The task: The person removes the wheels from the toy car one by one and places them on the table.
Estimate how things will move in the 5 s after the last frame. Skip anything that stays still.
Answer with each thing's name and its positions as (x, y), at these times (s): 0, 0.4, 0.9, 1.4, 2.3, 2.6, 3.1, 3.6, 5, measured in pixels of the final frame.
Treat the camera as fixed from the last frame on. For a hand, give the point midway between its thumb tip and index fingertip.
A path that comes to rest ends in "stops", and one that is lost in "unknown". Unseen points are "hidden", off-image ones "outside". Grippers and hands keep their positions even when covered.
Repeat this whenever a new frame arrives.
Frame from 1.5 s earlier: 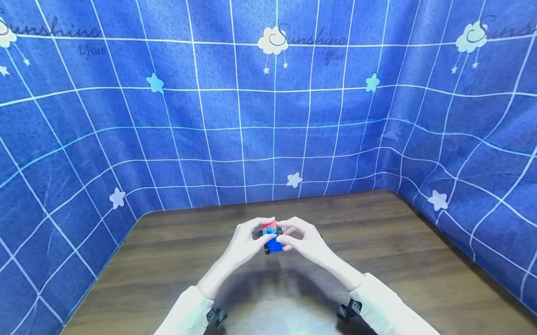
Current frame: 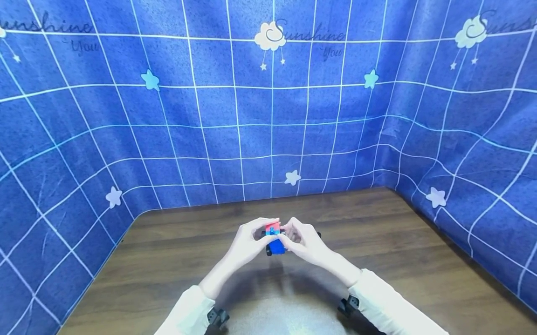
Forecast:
red, blue and yellow toy block car: (275, 238) (275, 242) (276, 241) (279, 242) (281, 248) (283, 248) (277, 240) (277, 243) (272, 233)
right hand: (276, 237) (277, 240) (275, 237) (280, 240) (280, 241) (280, 240) (276, 231) (273, 228) (274, 223)

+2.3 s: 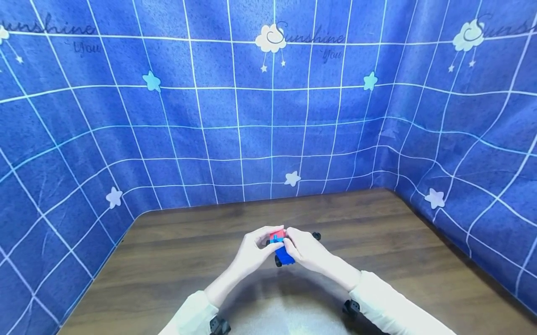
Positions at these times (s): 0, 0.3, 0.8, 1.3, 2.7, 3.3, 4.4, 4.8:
red, blue and yellow toy block car: (281, 248) (283, 248) (278, 240) (277, 243) (272, 234) (271, 234) (273, 234) (273, 241)
left hand: (277, 235) (277, 233) (272, 224) (268, 221) (269, 220) (269, 219) (271, 219) (273, 228)
right hand: (280, 242) (280, 240) (276, 231) (273, 228) (274, 224) (273, 225) (275, 226) (276, 232)

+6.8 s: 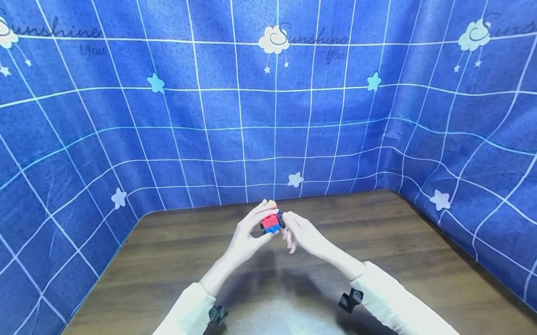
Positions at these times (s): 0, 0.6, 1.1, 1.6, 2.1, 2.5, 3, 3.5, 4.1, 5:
red, blue and yellow toy block car: (271, 220) (270, 215) (260, 220) (262, 222) (265, 226) (263, 227) (262, 215) (260, 216) (259, 220) (266, 228)
black toy wheel: (282, 222) (281, 224) (276, 227) (277, 231) (278, 234) (279, 236) (275, 231) (271, 232) (272, 232) hidden
left hand: (270, 222) (254, 207) (257, 209) (257, 211) (264, 215) (262, 213) (260, 203) (259, 203) (258, 203) (265, 208)
right hand: (276, 224) (274, 224) (268, 231) (269, 236) (269, 242) (268, 242) (266, 237) (265, 239) stops

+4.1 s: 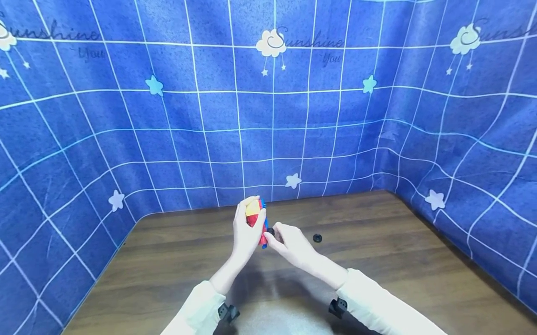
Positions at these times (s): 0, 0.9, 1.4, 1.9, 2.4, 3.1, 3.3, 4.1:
red, blue and yellow toy block car: (258, 221) (264, 229) (264, 222) (270, 214) (270, 216) (266, 221) (267, 222) (273, 229)
black toy wheel: (270, 232) hidden hidden hidden hidden (277, 223) (279, 224) (282, 224)
left hand: (257, 203) (263, 208) (254, 198) (256, 210) (264, 218) (264, 222) (266, 224) (268, 225)
right hand: (266, 239) (263, 242) (266, 234) (275, 221) (274, 220) (273, 226) (269, 228) (267, 222)

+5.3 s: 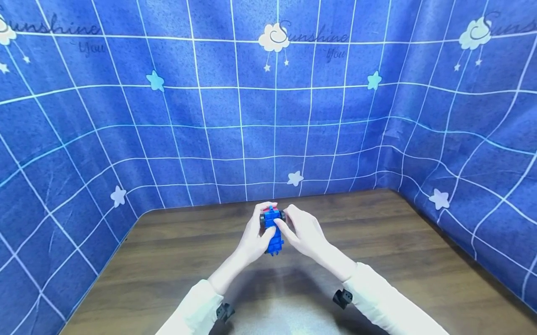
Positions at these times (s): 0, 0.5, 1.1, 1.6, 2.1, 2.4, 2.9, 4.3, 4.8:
red, blue and yellow toy block car: (273, 231) (270, 232) (268, 241) (267, 245) (267, 240) (266, 236) stops

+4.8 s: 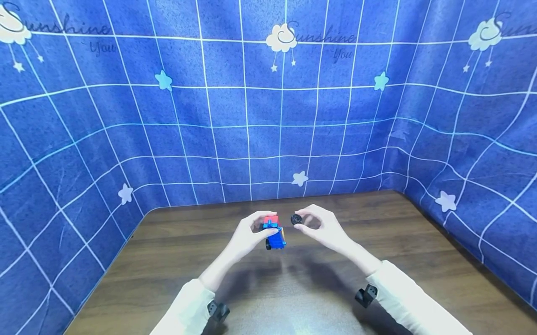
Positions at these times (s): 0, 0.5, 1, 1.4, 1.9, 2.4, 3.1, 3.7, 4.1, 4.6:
red, blue and yellow toy block car: (274, 233) (272, 233) (268, 231) (268, 227) (269, 222) (267, 220) (265, 220) (266, 225) (268, 229) (271, 230)
black toy wheel: (296, 219) (313, 219) (327, 222) (335, 226) (338, 232) stops
left hand: (270, 221) (267, 224) (263, 222) (264, 221) (263, 222) (262, 222) (258, 223) (261, 218) stops
right hand: (291, 220) (307, 220) (321, 224) (329, 227) (333, 232) (331, 234) (331, 233) (326, 224) (314, 225) (292, 230)

